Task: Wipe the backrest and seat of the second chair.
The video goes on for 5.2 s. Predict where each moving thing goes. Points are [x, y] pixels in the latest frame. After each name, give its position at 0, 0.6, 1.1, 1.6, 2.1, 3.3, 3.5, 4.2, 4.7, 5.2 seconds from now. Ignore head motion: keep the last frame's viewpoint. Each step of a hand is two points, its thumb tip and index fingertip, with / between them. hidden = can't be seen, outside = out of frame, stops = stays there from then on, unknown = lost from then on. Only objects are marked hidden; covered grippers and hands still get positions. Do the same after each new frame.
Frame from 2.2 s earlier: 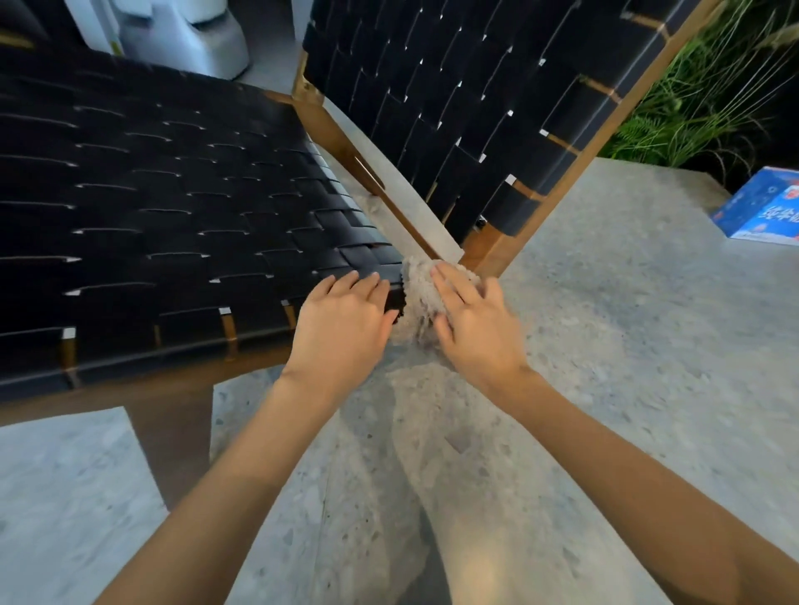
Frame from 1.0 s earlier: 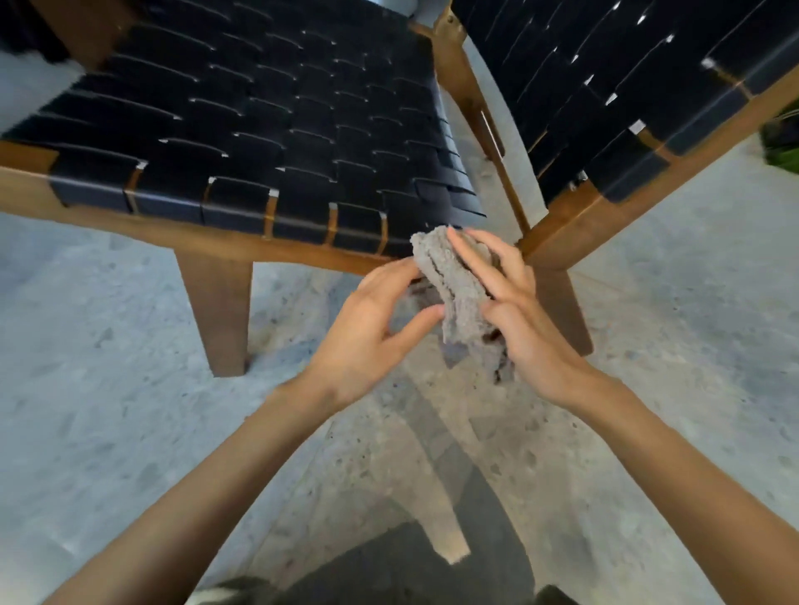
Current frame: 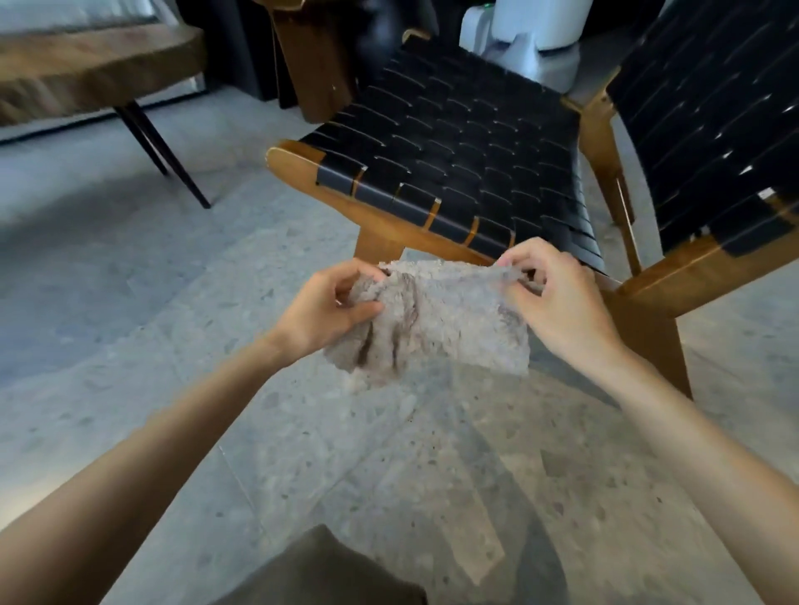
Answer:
gray fluffy cleaning cloth: [434, 318] [322, 182] [342, 196] [374, 210] [512, 272] [629, 329] [626, 326] [666, 390] [676, 417] [651, 351]
left hand: [385, 305]/[387, 284] [255, 135]/[247, 134] [304, 151]/[299, 127] [404, 202]/[390, 169] [548, 279]/[520, 234] [642, 333]/[607, 329] [638, 331]/[599, 327] [658, 392]/[654, 397] [669, 414]/[657, 415] [633, 349]/[630, 359]
right hand: [492, 279]/[492, 270] [383, 168]/[377, 151] [392, 193]/[373, 170] [475, 244]/[461, 225] [604, 323]/[596, 298] [675, 329]/[687, 302] [651, 330]/[671, 307] [678, 404]/[696, 373] [682, 424]/[688, 398] [662, 354]/[689, 330]

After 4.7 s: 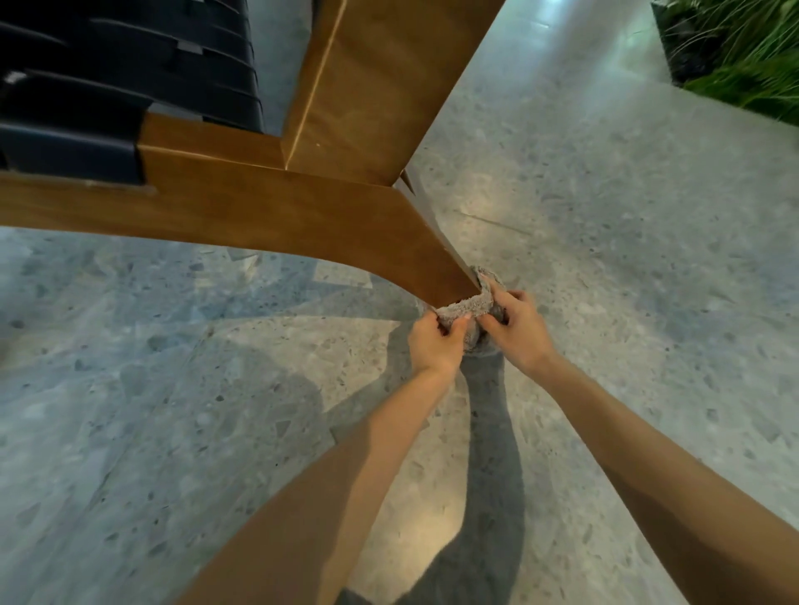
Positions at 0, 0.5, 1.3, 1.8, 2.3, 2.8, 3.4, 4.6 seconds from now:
gray fluffy cleaning cloth: [472, 309] [400, 250] [41, 312] outside outside outside outside outside
left hand: [464, 310]/[454, 314] [378, 255]/[375, 274] outside outside outside outside outside outside
right hand: [479, 315]/[480, 280] [414, 249]/[437, 198] [28, 307]/[46, 222] outside outside outside outside outside

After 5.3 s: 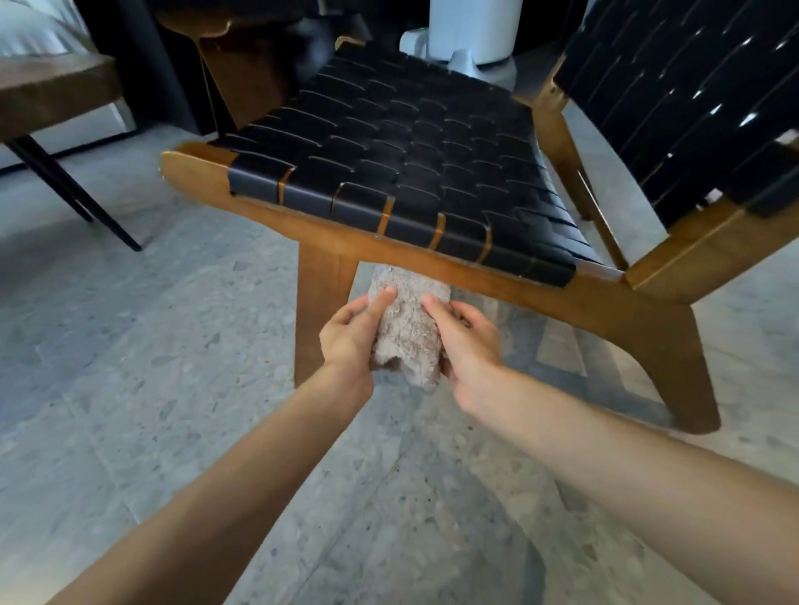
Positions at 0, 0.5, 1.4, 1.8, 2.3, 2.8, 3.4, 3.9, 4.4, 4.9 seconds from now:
gray fluffy cleaning cloth: [408, 324] [410, 310] [584, 369] [618, 388] [533, 348] [419, 342] [415, 314] hidden hidden hidden
left hand: [401, 292]/[383, 300] [400, 285]/[393, 270] [578, 344]/[581, 327] [614, 367]/[618, 345] [522, 333]/[524, 306] [403, 339]/[393, 304] [378, 322]/[366, 305] unknown
right hand: [417, 296]/[424, 305] [424, 310]/[436, 285] [595, 375]/[580, 352] [627, 394]/[611, 369] [552, 344]/[536, 324] [441, 346]/[439, 315] [425, 282]/[419, 242] unknown

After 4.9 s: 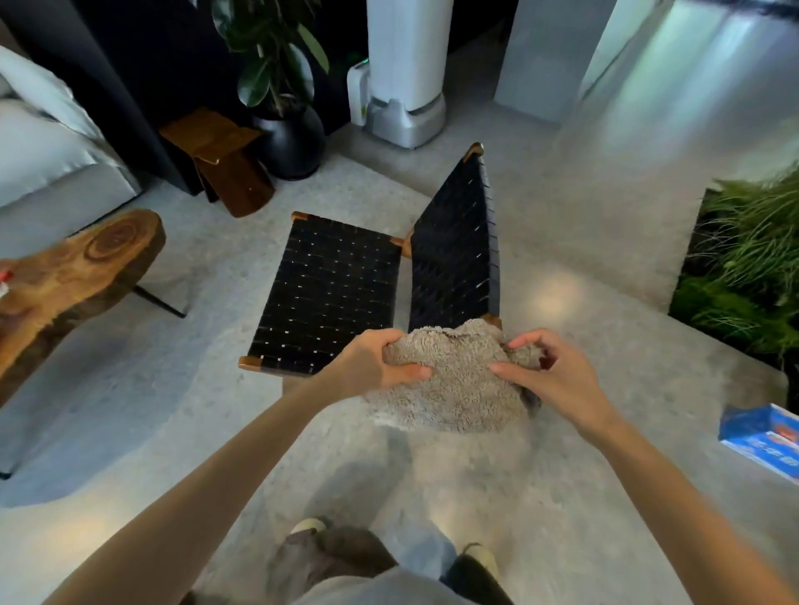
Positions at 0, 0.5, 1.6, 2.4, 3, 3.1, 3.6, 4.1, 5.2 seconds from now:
gray fluffy cleaning cloth: [453, 377] [596, 329] [644, 272] [509, 285] [492, 291] [495, 287] [495, 241] [489, 185] [478, 168]
left hand: [428, 371]/[423, 352] [559, 321]/[543, 330] [631, 311]/[629, 319] [491, 305]/[469, 315] [486, 299]/[467, 316] [486, 299]/[468, 318] [487, 239]/[468, 258] [484, 179]/[464, 192] [487, 169]/[474, 170]
right hand: [492, 367]/[507, 350] [639, 304]/[644, 292] [632, 232]/[637, 226] [497, 260]/[488, 261] [489, 262]/[483, 269] [491, 261]/[487, 267] [488, 214]/[486, 219] [483, 159]/[481, 163] [477, 158]/[466, 158]

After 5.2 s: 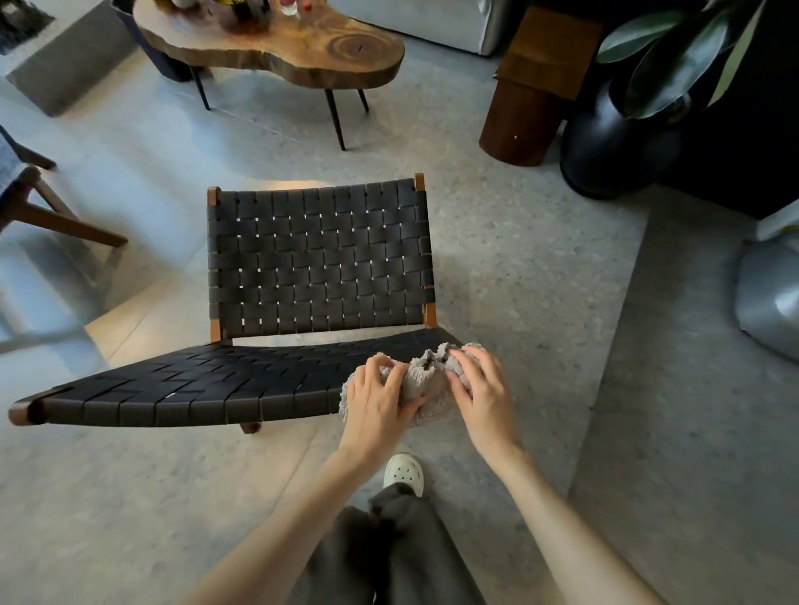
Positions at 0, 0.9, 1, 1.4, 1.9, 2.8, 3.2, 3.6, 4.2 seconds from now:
gray fluffy cleaning cloth: [422, 380] [477, 534] [489, 529] [619, 425] [577, 307] [484, 315] [574, 302] [539, 326] [461, 350]
left hand: [418, 399]/[405, 369] [432, 529]/[415, 508] [444, 531]/[422, 497] [573, 435]/[544, 394] [546, 324]/[524, 318] [500, 345]/[505, 378] [614, 341]/[609, 364] [566, 386]/[558, 393] [465, 363]/[439, 394]
right hand: [450, 375]/[454, 355] [510, 530]/[533, 517] [522, 522]/[551, 510] [661, 422]/[699, 403] [624, 278]/[637, 248] [467, 268]/[457, 264] [533, 257]/[529, 259] [512, 279]/[504, 284] [454, 327]/[439, 339]

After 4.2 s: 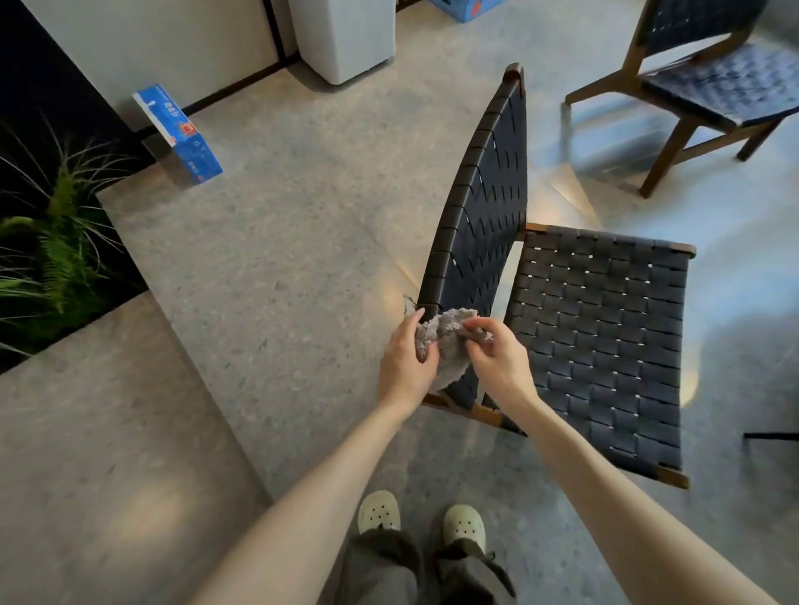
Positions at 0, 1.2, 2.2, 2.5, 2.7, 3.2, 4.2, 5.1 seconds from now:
gray fluffy cleaning cloth: [447, 341] [457, 391] [482, 422] [499, 412] [502, 409] [563, 440] [605, 469] [573, 470]
left hand: [434, 340]/[417, 306] [441, 393]/[445, 381] [465, 426]/[454, 411] [481, 420]/[463, 413] [479, 417]/[463, 412] [547, 444]/[540, 439] [592, 464]/[593, 458] [565, 464]/[566, 457]
right hand: [472, 340]/[466, 322] [457, 394]/[466, 383] [499, 427]/[500, 414] [489, 430]/[485, 409] [496, 426]/[489, 410] [574, 453]/[564, 437] [606, 471]/[605, 478] [581, 473]/[577, 472]

